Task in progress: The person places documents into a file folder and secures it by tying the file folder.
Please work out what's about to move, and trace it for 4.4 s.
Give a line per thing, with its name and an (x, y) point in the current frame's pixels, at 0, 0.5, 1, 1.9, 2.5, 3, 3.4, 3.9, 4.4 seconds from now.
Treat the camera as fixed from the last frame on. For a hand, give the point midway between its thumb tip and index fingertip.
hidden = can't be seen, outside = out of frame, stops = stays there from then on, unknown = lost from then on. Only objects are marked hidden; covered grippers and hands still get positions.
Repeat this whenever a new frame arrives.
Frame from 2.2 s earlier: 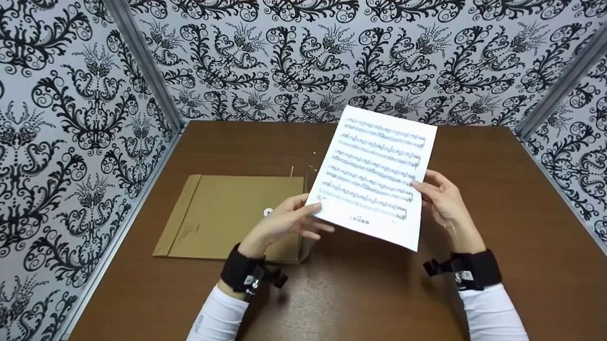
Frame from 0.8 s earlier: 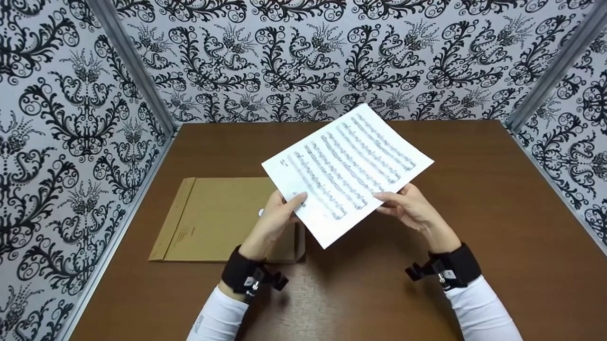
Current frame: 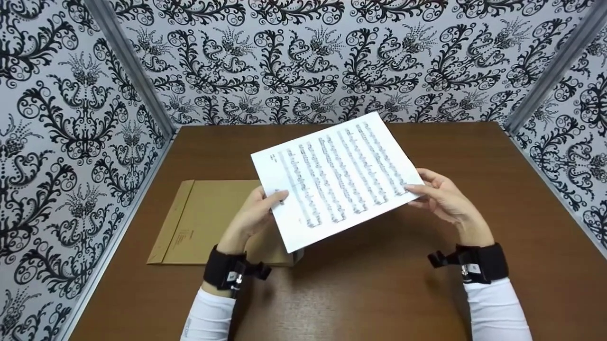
white sheet music pages: (338, 180) (339, 192) (340, 201) (349, 197) (356, 203) (362, 205) (364, 207) (365, 207) (359, 206)
left hand: (291, 191) (289, 195) (289, 200) (279, 202) (297, 225) (303, 221) (308, 222) (308, 223) (302, 222)
right hand: (408, 184) (402, 194) (386, 203) (389, 199) (394, 201) (398, 203) (401, 203) (401, 205) (395, 205)

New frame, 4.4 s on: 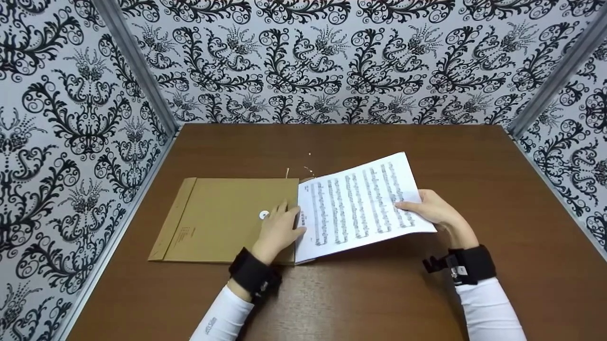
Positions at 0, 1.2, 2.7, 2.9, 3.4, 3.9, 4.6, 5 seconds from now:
white sheet music pages: (361, 207) (353, 205) (352, 210) (351, 210) (343, 211) (337, 209) (326, 209) (327, 210)
left hand: (304, 222) (292, 223) (289, 221) stops
right hand: (398, 207) (390, 212) (389, 217) (388, 216) (371, 219) (357, 218) (338, 217) (340, 216)

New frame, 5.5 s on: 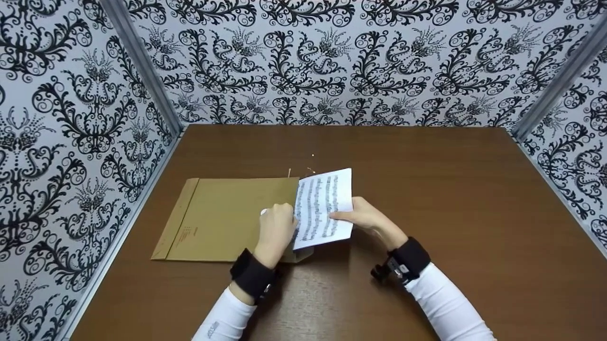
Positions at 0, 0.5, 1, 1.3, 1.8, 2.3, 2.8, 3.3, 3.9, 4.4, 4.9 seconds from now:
white sheet music pages: (322, 208) (320, 212) (321, 214) (319, 212) (322, 212) (315, 211) (317, 210) (318, 211) (310, 211) stops
right hand: (331, 216) (325, 216) (344, 215) (341, 215) (344, 214) (334, 215) (337, 214) (340, 215) (323, 213) (320, 215) (323, 220)

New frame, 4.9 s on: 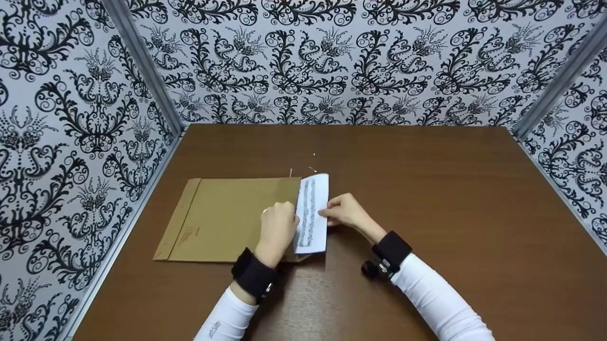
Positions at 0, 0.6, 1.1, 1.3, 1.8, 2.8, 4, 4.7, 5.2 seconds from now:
right hand: (324, 219) (323, 219) (323, 220) (322, 217) (319, 218) (318, 212) (301, 214) (301, 210) (302, 209)

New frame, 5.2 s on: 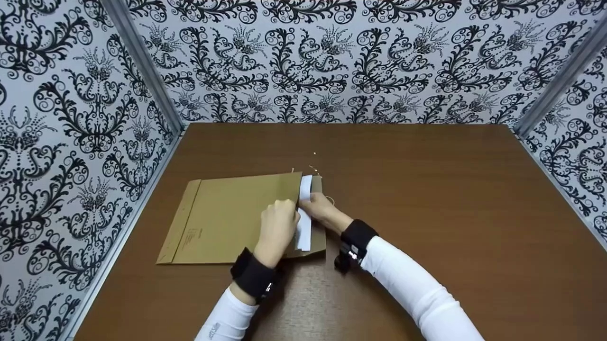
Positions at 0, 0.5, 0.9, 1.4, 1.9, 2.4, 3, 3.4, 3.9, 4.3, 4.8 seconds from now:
left hand: (292, 219) (294, 218) (293, 217) (292, 216) (298, 219) (299, 224) (302, 227) (297, 234) (292, 239) (290, 236) (287, 235)
right hand: (303, 208) (301, 209) (292, 210) (295, 211) (307, 204) (319, 215) (320, 221) (319, 221) (317, 220) (307, 225) (302, 245)

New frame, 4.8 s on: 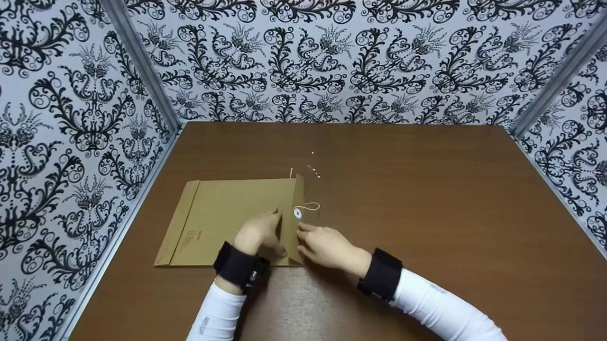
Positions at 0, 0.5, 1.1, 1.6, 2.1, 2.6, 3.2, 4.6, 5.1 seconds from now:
brown string-tie file folder: (237, 222) (238, 221) (237, 221) (236, 222) (237, 221) (250, 211) (262, 206) (316, 226) (342, 232)
left hand: (285, 234) (279, 223) (290, 206) (289, 210) (289, 211) (299, 199) (307, 191) (290, 236) (307, 253)
right hand: (300, 244) (300, 250) (300, 249) (299, 251) (299, 256) (303, 257) (322, 244) (379, 221) (383, 211)

